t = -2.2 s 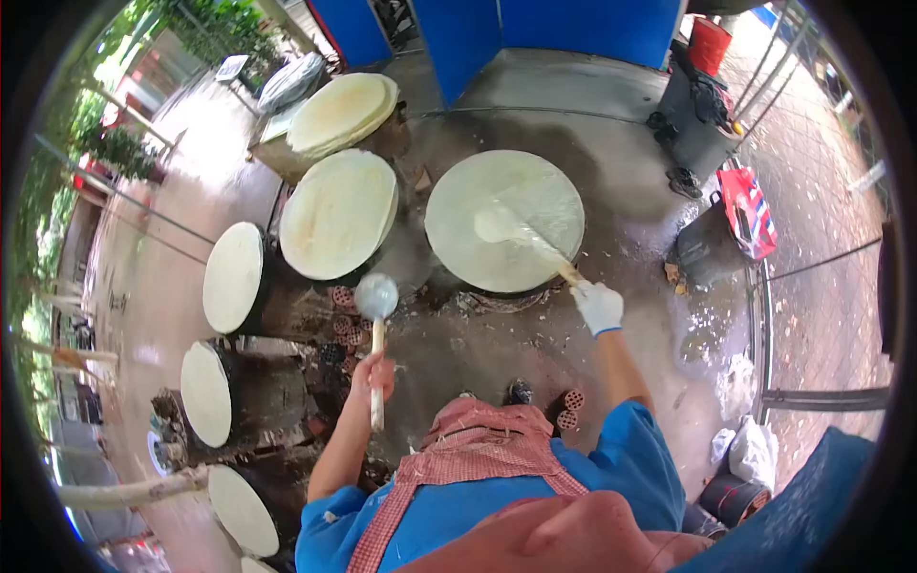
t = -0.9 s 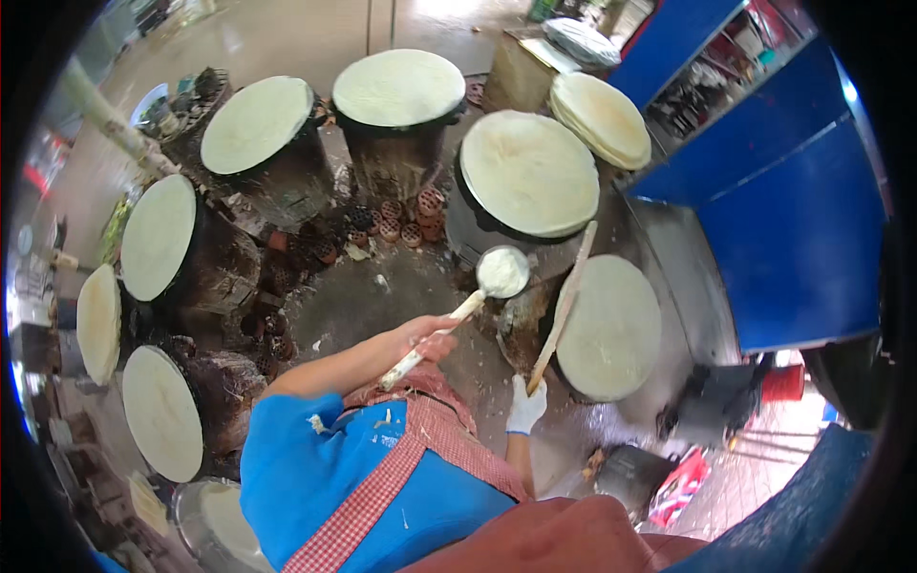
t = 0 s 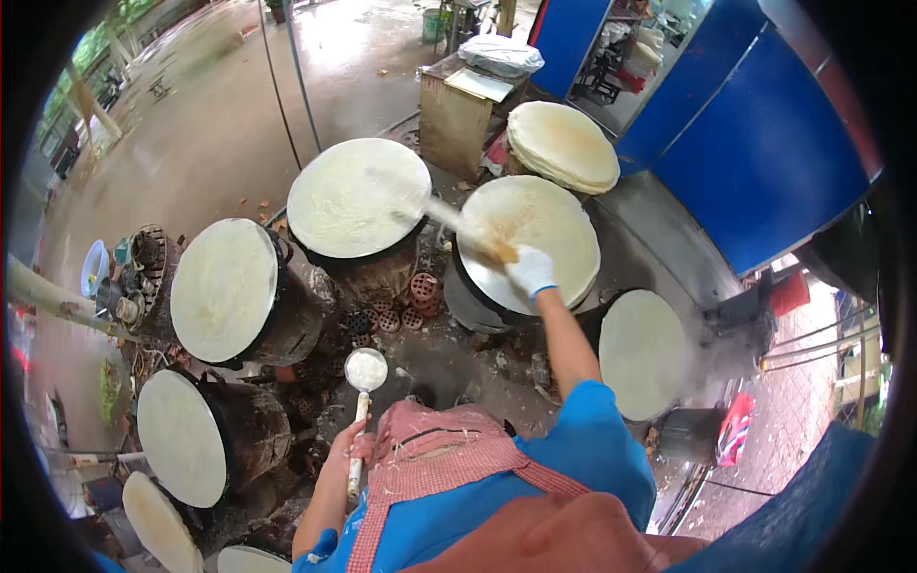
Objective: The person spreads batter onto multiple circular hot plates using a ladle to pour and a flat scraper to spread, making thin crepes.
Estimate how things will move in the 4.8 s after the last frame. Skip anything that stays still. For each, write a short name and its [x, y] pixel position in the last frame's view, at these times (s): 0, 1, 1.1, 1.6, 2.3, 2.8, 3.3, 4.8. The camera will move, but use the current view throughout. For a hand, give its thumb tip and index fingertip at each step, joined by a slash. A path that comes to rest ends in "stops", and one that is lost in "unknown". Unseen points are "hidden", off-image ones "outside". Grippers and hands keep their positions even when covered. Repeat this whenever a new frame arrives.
metal ladle with pale handle: [362, 405] [391, 361] [387, 363] [380, 417] outside outside outside outside
long flat wooden scraper: [447, 216] [654, 143] [642, 160] [584, 136] [286, 513] [329, 570] outside [102, 418]
large thin round crepe: [529, 241] [565, 135] [561, 147] [554, 142] hidden hidden hidden hidden
large thin round crepe: [254, 562] [254, 562] [254, 562] [254, 562] [254, 562] [254, 562] outside [154, 487]
left hand: [362, 419]/[368, 415] [387, 382]/[397, 372] [384, 381]/[394, 371] [383, 416]/[390, 424] [423, 567]/[431, 567] outside/[440, 570] outside outside
right hand: [509, 260]/[518, 259] [608, 163]/[607, 164] [603, 181]/[601, 184] [516, 193]/[526, 195] [308, 477]/[302, 461] [328, 525]/[312, 518] [300, 571]/[294, 572] [141, 434]/[143, 431]

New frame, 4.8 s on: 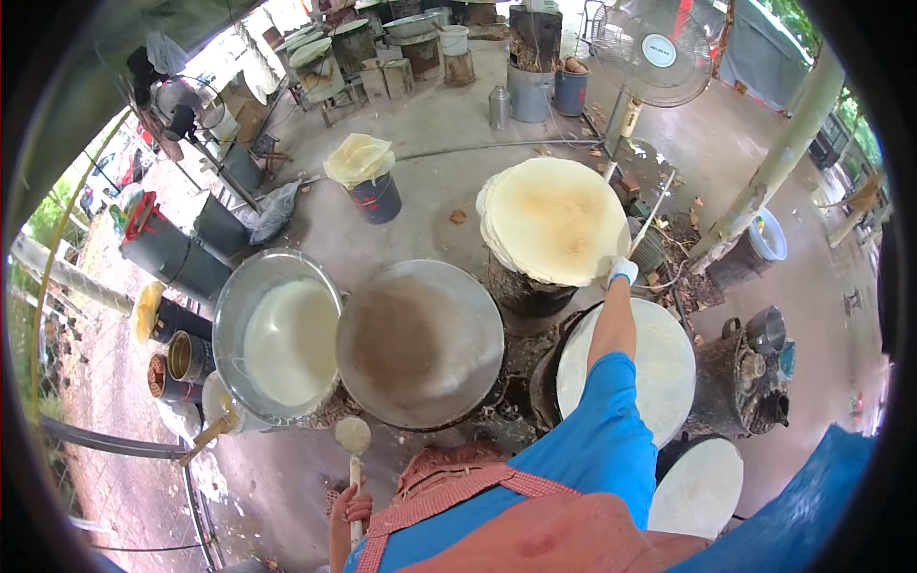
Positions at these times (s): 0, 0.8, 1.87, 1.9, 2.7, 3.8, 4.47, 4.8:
metal ladle with pale handle: [354, 470] [260, 416] [101, 331] [98, 322] [271, 417] [356, 279] [255, 421] [277, 445]
long flat wooden scraper: [649, 219] [382, 267] [195, 293] [192, 287] [349, 445] [463, 349] [466, 351] [458, 352]
large thin round crepe: [555, 218] [529, 229] stops
left hand: [350, 485]/[363, 480] [268, 436]/[269, 421] [109, 342]/[109, 332] [111, 344]/[110, 330] [276, 407]/[271, 413] [348, 327]/[346, 288] [257, 441]/[249, 453] [280, 463]/[278, 459]
right hand: [615, 261]/[615, 264] [437, 300]/[446, 294] [246, 353]/[253, 341] [246, 358]/[253, 346] [385, 506]/[403, 500] [450, 406]/[462, 396] [453, 414]/[461, 404] [453, 404]/[454, 396]

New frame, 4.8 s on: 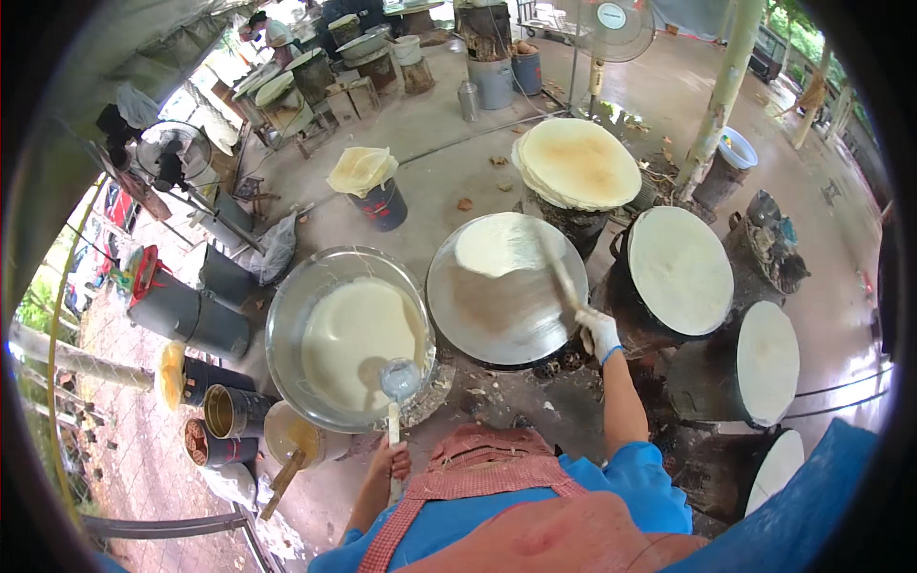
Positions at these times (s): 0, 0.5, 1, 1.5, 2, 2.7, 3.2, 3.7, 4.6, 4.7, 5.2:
metal ladle with pale handle: [394, 423] [410, 448] [415, 449] [416, 465] [417, 474] [393, 478] [379, 495] [392, 488] [431, 475] [424, 477] [408, 465]
long flat wooden scraper: [559, 269] [510, 265] [493, 293] [499, 309] [512, 321] [587, 343] [545, 357] [546, 318] [555, 251] [567, 272] [513, 314]
left hand: [402, 441]/[397, 437] [417, 465]/[410, 474] [418, 464]/[415, 476] [428, 477]/[423, 490] [427, 480]/[422, 493] [396, 490]/[388, 502] [380, 510]/[382, 514] [392, 508]/[397, 492] [429, 491]/[420, 506] [426, 490]/[419, 505] [406, 477]/[398, 492]
right hand: [568, 318]/[564, 313] [561, 301]/[554, 301] [557, 311]/[552, 313] [567, 311]/[556, 310] [581, 313]/[569, 311] [635, 407]/[632, 394] [546, 411]/[554, 398] [553, 370]/[557, 362] [582, 307]/[583, 296] [574, 325]/[575, 314] [543, 378]/[544, 367]

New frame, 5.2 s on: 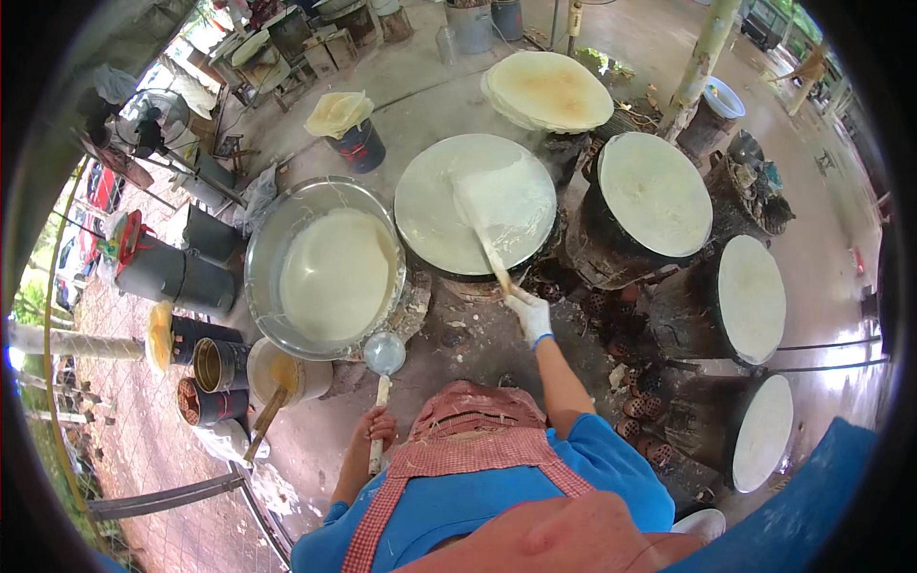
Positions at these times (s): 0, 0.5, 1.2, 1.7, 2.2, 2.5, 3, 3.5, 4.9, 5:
metal ladle with pale handle: [383, 393] [374, 359] [437, 272] [368, 335] [339, 345] [320, 332] [160, 227] [345, 231] [720, 559] [737, 550]
long flat wooden scraper: [483, 236] [507, 231] [496, 263] [435, 255] [366, 317] [374, 338] [277, 180] [438, 270] outside outside
left hand: [381, 406]/[373, 421] [374, 369]/[367, 384] [449, 277]/[442, 292] [368, 342]/[374, 344] [347, 333]/[348, 334] [321, 321]/[323, 325] [172, 250]/[179, 233] [336, 249]/[326, 274] [706, 546]/[717, 551] [716, 541]/[732, 544]
right hand: [516, 300]/[517, 291] [547, 265]/[551, 260] [529, 320]/[534, 311] [492, 313]/[497, 302] [407, 320]/[422, 312] [403, 364]/[421, 360] [336, 270]/[348, 261] [457, 386]/[467, 381] outside outside

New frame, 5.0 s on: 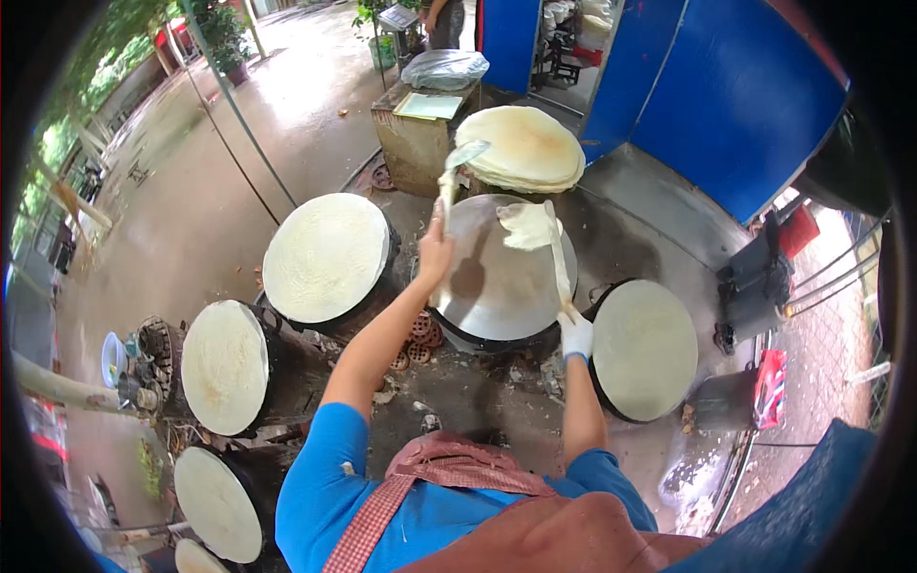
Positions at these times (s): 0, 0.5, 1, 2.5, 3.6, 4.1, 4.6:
metal ladle with pale handle: [446, 193] [356, 381] [360, 391] [385, 449] [359, 452] [350, 462] [365, 453]
long flat wooden scraper: [559, 258] [492, 242] [540, 261] [495, 285] [587, 336] [530, 337] [527, 297]
left hand: [448, 243]/[443, 210] [367, 414]/[357, 391] [377, 420]/[366, 404] [401, 459]/[392, 464] [368, 467]/[362, 469] [356, 484]/[351, 464] [367, 482]/[373, 458]
right hand: [555, 313]/[561, 305] [514, 303]/[519, 294] [545, 309]/[543, 300] [560, 292]/[553, 290] [633, 393]/[628, 385] [533, 396]/[542, 392] [531, 359]/[539, 351]

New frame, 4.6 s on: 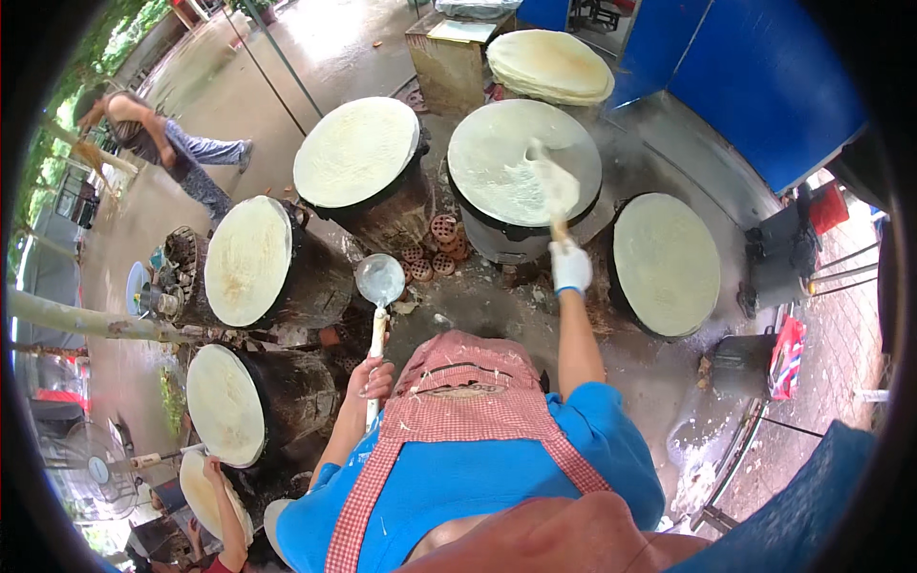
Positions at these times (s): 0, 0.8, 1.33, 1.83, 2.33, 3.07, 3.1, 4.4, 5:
metal ladle with pale handle: [378, 329] [398, 306] [386, 313] [375, 312] [420, 221] [441, 242] [442, 246] [244, 304] [245, 323]
long flat wooden scraper: [550, 193] [579, 157] [553, 189] [552, 194] [576, 189] [512, 237] [509, 238] [278, 263] [272, 292]
left hand: [377, 360]/[386, 336] [392, 335]/[393, 336] [384, 337]/[385, 334] [376, 330]/[382, 314] [425, 237]/[420, 240] [442, 256]/[449, 255] [440, 255]/[448, 255] [255, 297]/[251, 301] [253, 314]/[251, 321]
right hand: [552, 255]/[560, 251] [585, 220]/[590, 217] [551, 232]/[554, 230] [563, 246]/[570, 239] [584, 251]/[589, 251] [544, 304]/[558, 288] [541, 305]/[555, 289] [329, 272]/[323, 260] [310, 291]/[307, 281]

